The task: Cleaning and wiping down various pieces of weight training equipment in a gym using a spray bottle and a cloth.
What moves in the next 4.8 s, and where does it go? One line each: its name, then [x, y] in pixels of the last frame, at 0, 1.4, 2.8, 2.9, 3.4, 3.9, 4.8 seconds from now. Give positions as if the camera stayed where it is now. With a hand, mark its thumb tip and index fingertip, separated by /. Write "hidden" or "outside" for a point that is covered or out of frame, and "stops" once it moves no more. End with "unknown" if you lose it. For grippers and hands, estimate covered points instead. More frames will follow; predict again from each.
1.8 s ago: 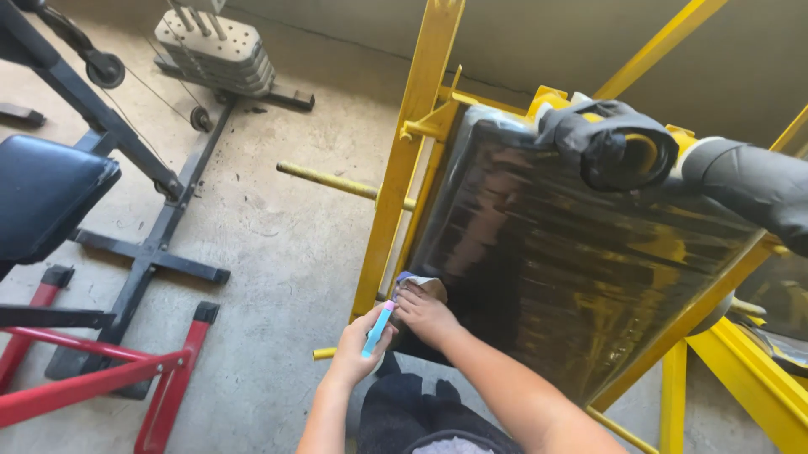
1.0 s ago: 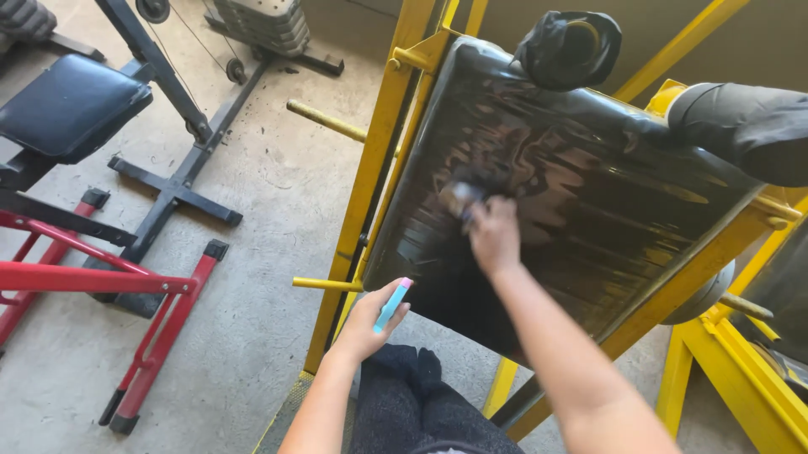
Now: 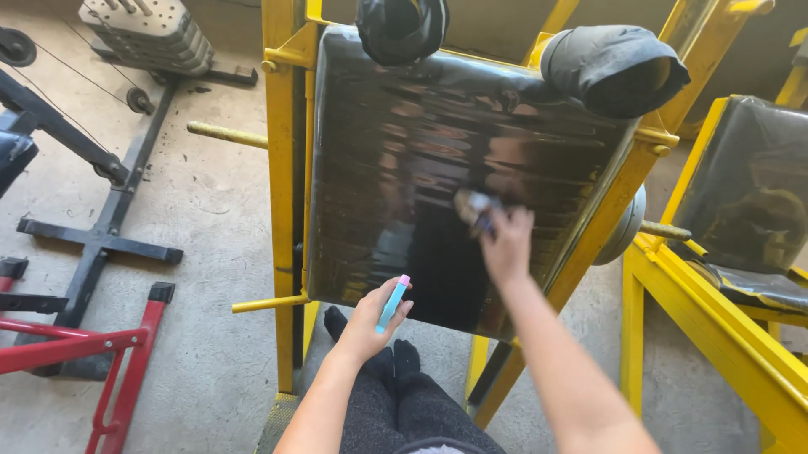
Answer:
spray bottle with blue trigger head: [389, 311] [258, 298] [268, 308] [275, 306] [347, 301] [402, 305] [555, 314]
white and purple cloth: [476, 211] [331, 259] [396, 300] [433, 307] [615, 288] [481, 286] [676, 204]
left hand: [411, 305]/[407, 281] [278, 288]/[274, 269] [286, 306]/[291, 284] [293, 307]/[300, 283] [360, 305]/[371, 284] [414, 310]/[421, 285] [567, 314]/[570, 296]
right hand: [487, 229]/[488, 213] [321, 279]/[313, 274] [394, 323]/[382, 318] [432, 328]/[423, 328] [604, 296]/[634, 286] [459, 297]/[481, 284] [660, 232]/[681, 206]

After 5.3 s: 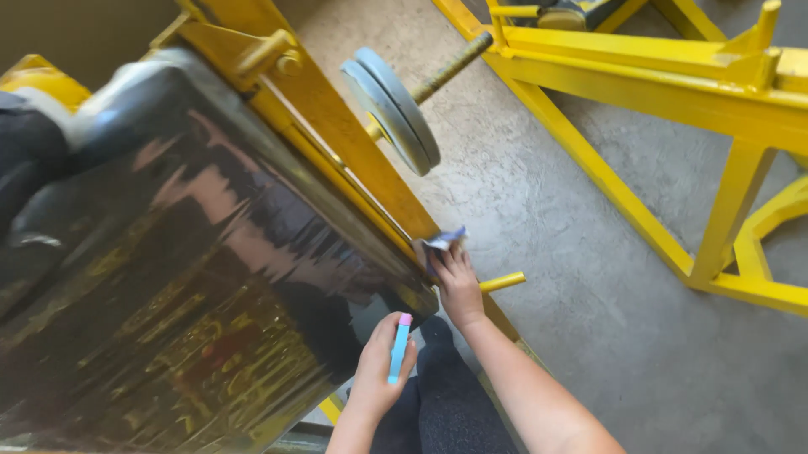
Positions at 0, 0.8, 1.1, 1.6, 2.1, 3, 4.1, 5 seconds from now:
spray bottle with blue trigger head: [398, 353] [403, 368] [408, 369] [410, 330] [435, 308] [405, 381] [239, 430] [316, 355]
white and purple cloth: [442, 246] [432, 339] [448, 355] [442, 255] [477, 285] [425, 309] [295, 306] [349, 265]
left hand: [413, 342]/[405, 315] [407, 374]/[414, 346] [416, 375]/[428, 351] [423, 330]/[431, 306] [443, 308]/[454, 289] [420, 378]/[427, 349] [267, 423]/[249, 378] [325, 332]/[297, 310]
right hand: [443, 274]/[432, 252] [442, 359]/[434, 334] [451, 372]/[452, 350] [436, 284]/[445, 260] [464, 307]/[476, 286] [434, 315]/[433, 296] [309, 336]/[298, 292] [376, 270]/[354, 253]

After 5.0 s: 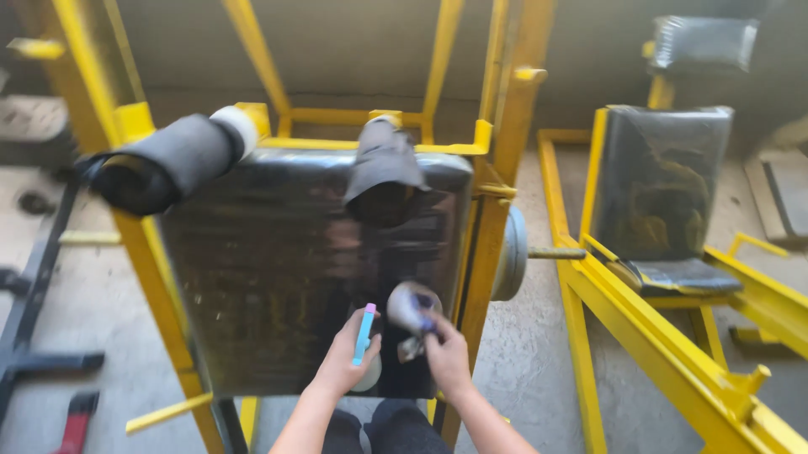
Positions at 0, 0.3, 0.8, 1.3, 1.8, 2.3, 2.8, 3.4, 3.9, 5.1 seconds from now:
spray bottle with blue trigger head: [364, 346] [354, 393] outside outside outside outside outside outside outside [135, 409]
white and purple cloth: [413, 315] [358, 337] [257, 422] outside [195, 421] [215, 417] [240, 433] [238, 379] [151, 410] [198, 331]
left hand: [380, 338]/[376, 312] [377, 400]/[362, 351] outside/[270, 433] outside outside outside outside outside outside [148, 398]/[134, 379]
right hand: [425, 333]/[421, 312] [373, 343]/[361, 324] [272, 423]/[256, 409] outside [223, 430]/[209, 432] [235, 416]/[222, 429] [248, 448]/outside [250, 398]/[236, 390] [175, 393]/[151, 397] [206, 344]/[199, 335]

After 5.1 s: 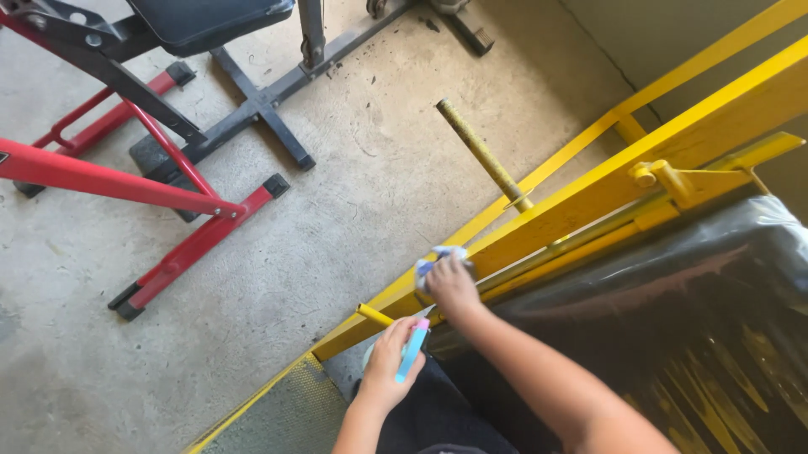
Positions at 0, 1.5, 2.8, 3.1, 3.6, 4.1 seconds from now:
spray bottle with blue trigger head: [404, 354] [348, 375] [394, 400] [396, 379] [406, 365] [423, 351]
white and purple cloth: [439, 269] [412, 302] [432, 357] [450, 331] [641, 162] [474, 277]
left hand: [419, 354]/[418, 320] [363, 372]/[357, 339] [404, 413]/[424, 371] [413, 383]/[421, 344] [425, 362]/[438, 320] [439, 351]/[452, 307]
right hand: [439, 289]/[435, 271] [422, 320]/[414, 321] [454, 361]/[436, 346] [473, 327]/[455, 313] [617, 197]/[616, 168] [488, 277]/[482, 265]

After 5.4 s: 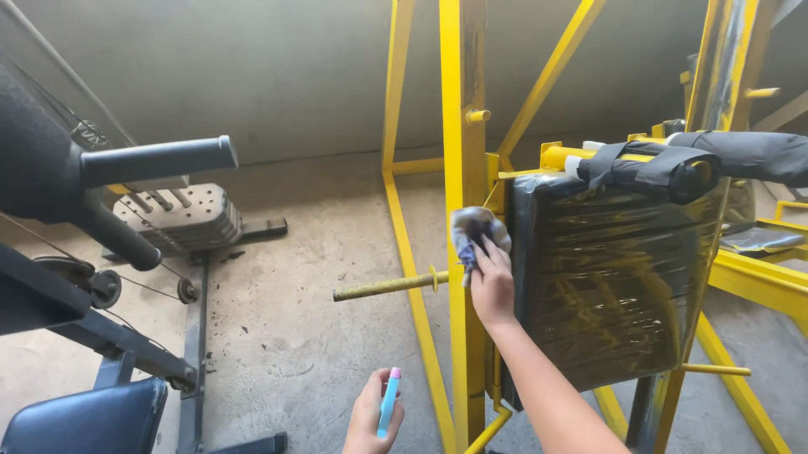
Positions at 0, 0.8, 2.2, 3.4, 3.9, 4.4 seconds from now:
spray bottle with blue trigger head: [386, 409] [378, 375] [382, 243] [448, 199] [454, 199] [455, 198]
white and purple cloth: [478, 237] [459, 281] [456, 179] [527, 179] [517, 191] [511, 184]
left hand: [397, 405]/[392, 374] [390, 375]/[386, 342] [391, 244]/[399, 224] [463, 197]/[470, 180] stops
right hand: [478, 265]/[473, 242] [460, 295]/[455, 289] [441, 201]/[436, 176] [517, 193]/[516, 188] [489, 198]/[477, 191] [515, 202]/[507, 192]

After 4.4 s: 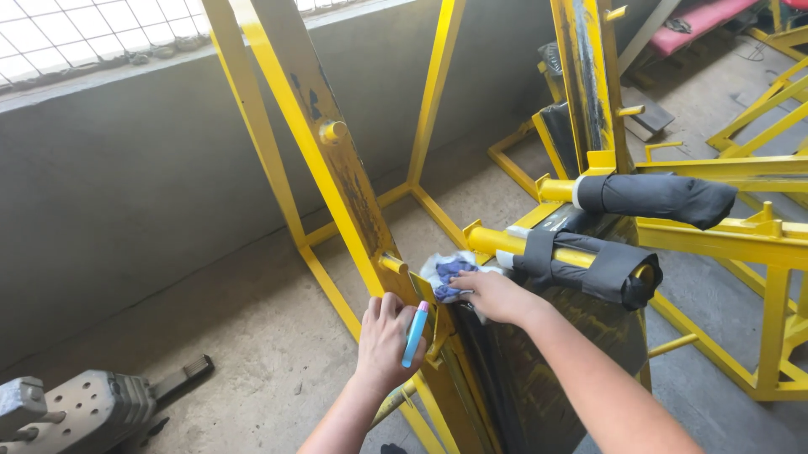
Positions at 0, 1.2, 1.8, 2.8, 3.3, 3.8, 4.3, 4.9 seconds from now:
spray bottle with blue trigger head: [409, 342] [393, 354] [342, 350] [315, 373] [321, 382] [341, 333] [352, 317] [422, 232]
white and purple cloth: [451, 275] [478, 300] [359, 259] [373, 298] [449, 321] [425, 277] [424, 282] [483, 253]
left hand: [418, 339]/[417, 315] [403, 350]/[406, 322] [353, 335]/[353, 314] [338, 351]/[338, 331] [346, 366]/[348, 342] [357, 320]/[360, 293] [383, 292]/[388, 276] [463, 223]/[469, 209]
right hand: [464, 295]/[450, 284] [493, 323]/[492, 314] [390, 281]/[383, 266] [377, 321]/[368, 308] [441, 346]/[450, 336] [431, 289]/[431, 277] [435, 277]/[420, 265] [505, 257]/[498, 235]

